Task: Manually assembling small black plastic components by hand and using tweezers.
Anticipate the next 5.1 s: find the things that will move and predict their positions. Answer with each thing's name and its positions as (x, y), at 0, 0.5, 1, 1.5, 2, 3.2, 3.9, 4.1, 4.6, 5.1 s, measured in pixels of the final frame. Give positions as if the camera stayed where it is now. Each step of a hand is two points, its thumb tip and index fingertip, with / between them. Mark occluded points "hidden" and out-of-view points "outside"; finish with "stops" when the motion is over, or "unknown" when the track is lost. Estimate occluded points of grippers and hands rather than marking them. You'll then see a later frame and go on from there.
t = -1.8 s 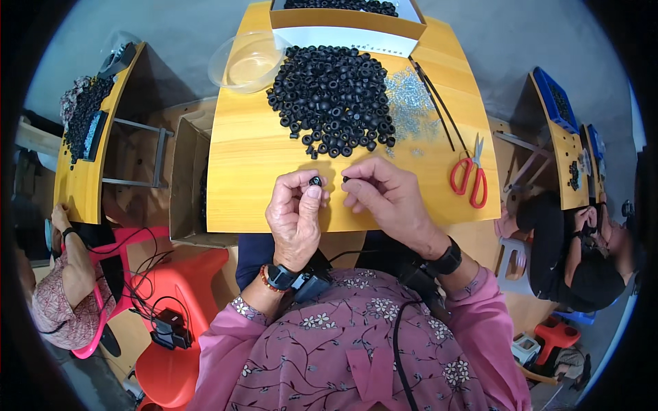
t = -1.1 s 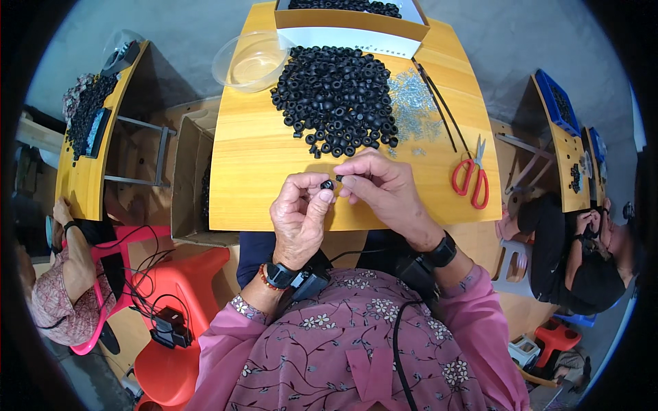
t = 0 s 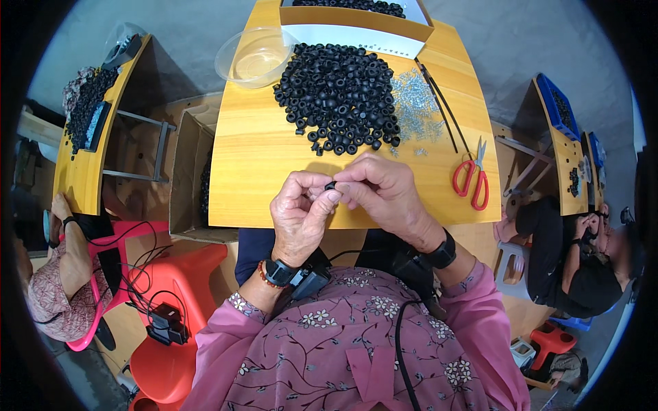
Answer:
left hand: (335, 192)/(327, 182) (333, 189)/(329, 176) (329, 191)/(326, 184) (332, 192)/(329, 185) (327, 189)/(327, 181) (320, 183)/(327, 185) (315, 179)/(321, 180) stops
right hand: (341, 187)/(341, 182) (348, 188)/(338, 177) (342, 192)/(332, 179) (338, 189)/(333, 181) (337, 200)/(330, 172) (326, 199)/(332, 179) (322, 194)/(327, 176) (325, 195)/(327, 173) (340, 186)/(344, 181) (339, 191)/(337, 187)

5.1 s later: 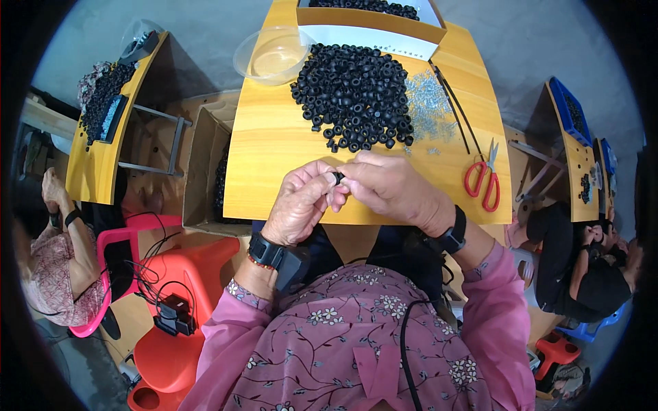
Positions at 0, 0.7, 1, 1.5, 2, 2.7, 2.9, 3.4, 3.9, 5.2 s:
small black plastic insert: (341, 176) hidden hidden hidden (347, 172) (345, 171) (345, 171) (344, 171) (348, 170) (355, 169)
left hand: (330, 175)/(338, 177) (325, 168)/(335, 171) (327, 167)/(334, 171) (333, 167)/(337, 171) (337, 174)/(338, 166) (336, 175)/(336, 172) (333, 176)/(335, 172) (324, 166)/(333, 163) (323, 166)/(334, 162) (334, 171)/(344, 172)
right hand: (353, 186)/(351, 182) (337, 186)/(340, 164) (341, 185)/(357, 175) (342, 181)/(357, 174) (341, 196)/(358, 180) (346, 181)/(352, 178) (346, 180)/(352, 179) (350, 175)/(343, 167) (356, 169)/(352, 169) (363, 173)/(357, 164)

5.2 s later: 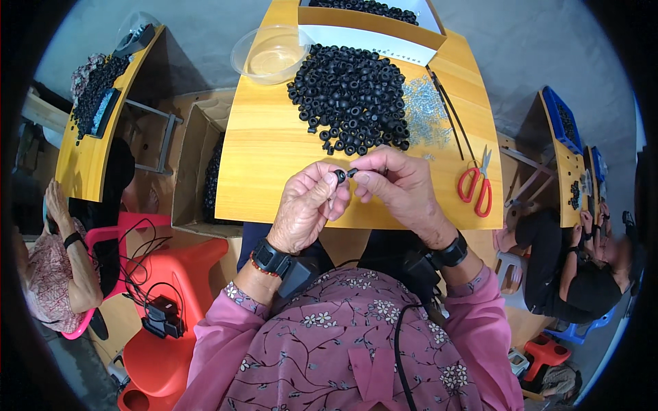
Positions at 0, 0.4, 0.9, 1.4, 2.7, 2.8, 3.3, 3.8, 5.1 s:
right hand: (360, 177)/(354, 168) (355, 179)/(354, 172) (355, 177)/(358, 172) (353, 181)/(354, 177) (347, 181)/(349, 172) (343, 179)/(344, 168) (353, 176)/(349, 167) (354, 186)/(364, 179) (355, 180)/(350, 175)

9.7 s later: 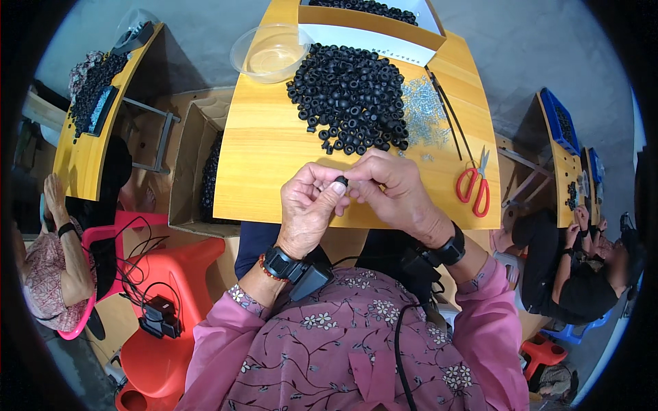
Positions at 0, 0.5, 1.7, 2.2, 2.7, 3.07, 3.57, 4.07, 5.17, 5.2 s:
right hand: (355, 182)/(349, 178) (361, 189)/(350, 185) (341, 195)/(344, 169) (354, 189)/(343, 172) (359, 183)/(353, 173) (359, 183)/(358, 174) (358, 187)/(361, 185) (354, 198)/(360, 183) (349, 195)/(360, 183) (349, 195)/(361, 183)

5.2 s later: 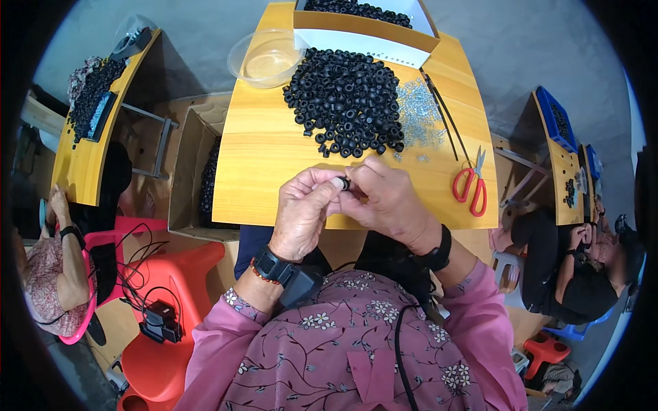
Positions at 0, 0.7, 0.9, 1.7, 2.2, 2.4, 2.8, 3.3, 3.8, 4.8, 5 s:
black plastic round cap: (343, 183) (335, 182) (339, 182) (337, 185) (341, 182) (339, 183) (343, 182) (193, 168) hidden hidden hidden
small black plastic insert: (347, 183) hidden hidden hidden (345, 181) (314, 177) (254, 171) (195, 166) hidden hidden hidden
black plastic round cap: (357, 153) (357, 153) (357, 153) (357, 153) (357, 153) (357, 153) (357, 153) (357, 153) (361, 161) (368, 198) (367, 187)
left hand: (336, 181)/(341, 179) (332, 180)/(338, 181) (336, 180)/(341, 184) (328, 182)/(333, 182) (332, 177)/(339, 181) (334, 182)/(338, 186) (339, 180)/(341, 184) (197, 171)/(186, 162) (192, 176)/(181, 166) (367, 205)/(363, 195) (363, 193)/(363, 184)
right hand: (345, 197)/(357, 185) (335, 195)/(346, 183) (341, 196)/(351, 185) (336, 200)/(339, 178) (343, 195)/(353, 183) (339, 196)/(350, 185) (341, 195)/(345, 173) (384, 190)/(385, 177) (364, 172)/(364, 161) (369, 199)/(355, 206) (411, 184)/(408, 176)

